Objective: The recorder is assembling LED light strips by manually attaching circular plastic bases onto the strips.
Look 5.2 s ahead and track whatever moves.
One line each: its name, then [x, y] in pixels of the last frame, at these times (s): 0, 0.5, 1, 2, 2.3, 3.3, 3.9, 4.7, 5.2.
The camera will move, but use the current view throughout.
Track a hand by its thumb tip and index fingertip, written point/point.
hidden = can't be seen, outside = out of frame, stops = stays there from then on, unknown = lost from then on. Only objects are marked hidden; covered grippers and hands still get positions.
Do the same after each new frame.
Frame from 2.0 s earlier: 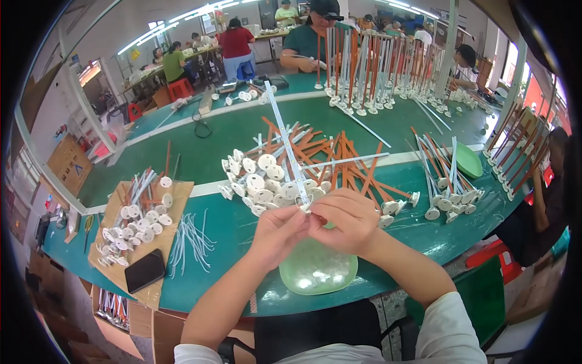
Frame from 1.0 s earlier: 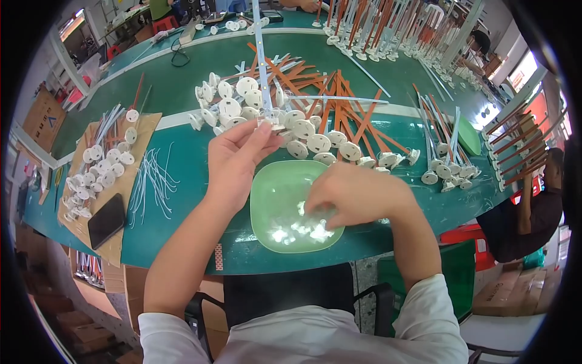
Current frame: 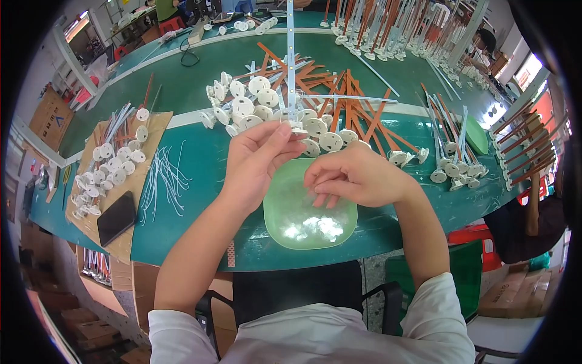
LED strip with round white base: [292, 66] [260, 63] [233, 115] [230, 111] [225, 114] [231, 130] [228, 135] [244, 132] [244, 131]
left hand: [283, 126]/[296, 127] [270, 124]/[283, 116] [283, 136]/[295, 121] [294, 156]/[302, 130] [302, 170]/[308, 139] [284, 157]/[295, 130] [288, 157]/[291, 135] [282, 130]/[294, 132] [289, 150]/[297, 138]
right hand: [323, 186]/[310, 186] [320, 167]/[318, 165] [316, 159]/[312, 156] [335, 128]/[332, 121] [333, 132]/[328, 122] [315, 160]/[312, 152] [316, 160]/[316, 155] [311, 153]/[308, 145] [315, 152]/[311, 144]

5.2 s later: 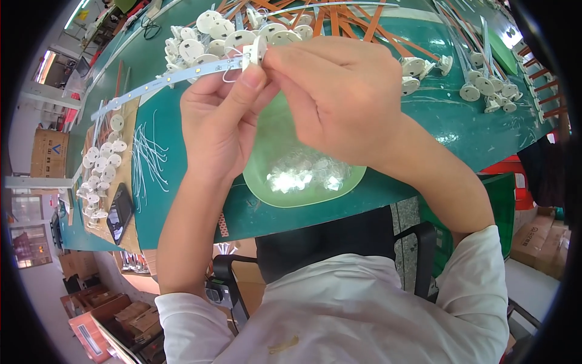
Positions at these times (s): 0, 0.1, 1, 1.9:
LED strip with round white base: [169, 79] [165, 79] [139, 75] [492, 46]
left hand: [241, 79]/[253, 61] [239, 75]/[253, 60] [214, 45]/[224, 42] [81, 147]/[84, 109]
right hand: [282, 72]/[268, 62] [281, 70]/[268, 61] [297, 145]/[293, 124] [475, 91]/[475, 79]

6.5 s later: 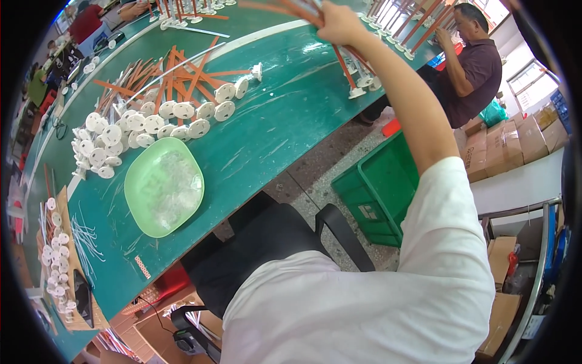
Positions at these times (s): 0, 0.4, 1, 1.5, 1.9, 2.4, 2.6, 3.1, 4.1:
bundle of LED strips with bases: [336, 35] [331, 45] [442, 104] [369, 201] [362, 204] [336, 200] [357, 190] [332, 196] [327, 227]
large green plastic crate: [377, 193] [377, 193] [377, 193] [377, 193] [397, 177] [377, 183] [369, 183] stops
right hand: [323, 28]/[324, 10] [332, 17]/[342, 6] [443, 69]/[443, 57] [366, 203]/[370, 200] [356, 204]/[360, 203] [334, 199]/[332, 196] [354, 191]/[353, 185] [329, 194]/[332, 193] [329, 227]/[329, 228]

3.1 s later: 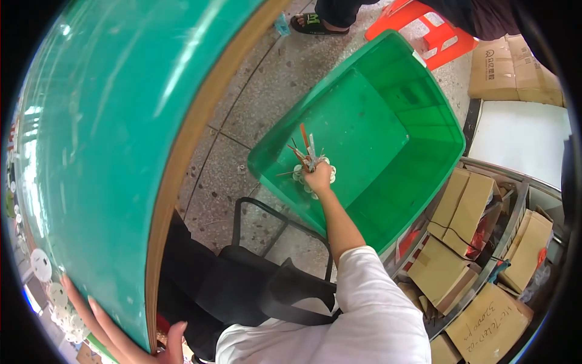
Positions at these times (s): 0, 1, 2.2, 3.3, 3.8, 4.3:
bundle of LED strips with bases: [311, 164] [322, 190] [320, 185] [294, 336] hidden hidden
left hand: [185, 324]/[90, 290] [165, 323]/[75, 297] [160, 288]/[66, 255] outside outside outside
right hand: [305, 166]/[309, 161] [321, 196]/[323, 193] [319, 199]/[332, 176] [137, 179]/[111, 109] unknown

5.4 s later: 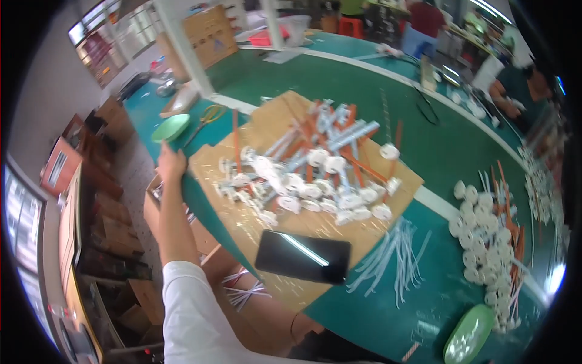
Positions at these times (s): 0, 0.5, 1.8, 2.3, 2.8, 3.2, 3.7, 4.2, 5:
LED strip with round white base: hidden hidden hidden [522, 285] [503, 276] [504, 274] [500, 265] [498, 272] [498, 277]
left hand: [178, 152]/[160, 143] [272, 151]/[253, 130] [478, 269]/[468, 273] [482, 317]/[506, 287] [470, 321]/[493, 310] [471, 319]/[496, 308] [479, 309]/[495, 299] [478, 314]/[491, 304] [477, 322]/[490, 307]

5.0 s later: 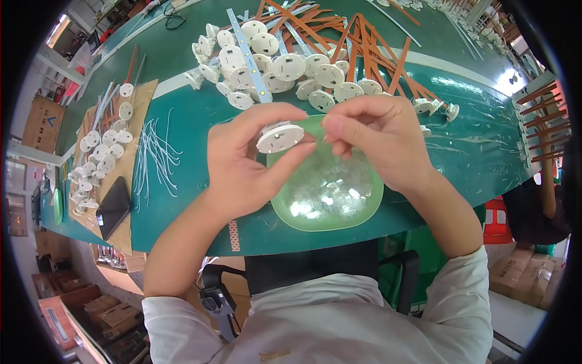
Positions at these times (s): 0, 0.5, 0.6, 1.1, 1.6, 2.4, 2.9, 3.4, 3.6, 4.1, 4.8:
LED strip with round white base: [253, 73] [255, 72] [254, 72] [249, 75] [237, 68] [241, 60] [242, 67] [201, 143] [209, 135] [211, 110] [486, 124]
left hand: [308, 150]/[302, 115] [306, 156]/[308, 110] [302, 150]/[304, 106] [300, 149]/[293, 116] [289, 142]/[280, 120] [292, 142]/[284, 120] [300, 157]/[293, 87] [302, 172]/[307, 111] [297, 166]/[299, 108] [294, 157]/[235, 71] [339, 140]/[351, 96]
right hand: [328, 125]/[320, 125] [323, 150]/[319, 139] [321, 144]/[317, 133] [324, 144]/[320, 133] [320, 143]/[315, 134] [324, 142]/[318, 138] [341, 133]/[339, 131] [328, 160]/[328, 150] [321, 155]/[323, 146] [322, 163]/[319, 121] [483, 166]/[490, 150]

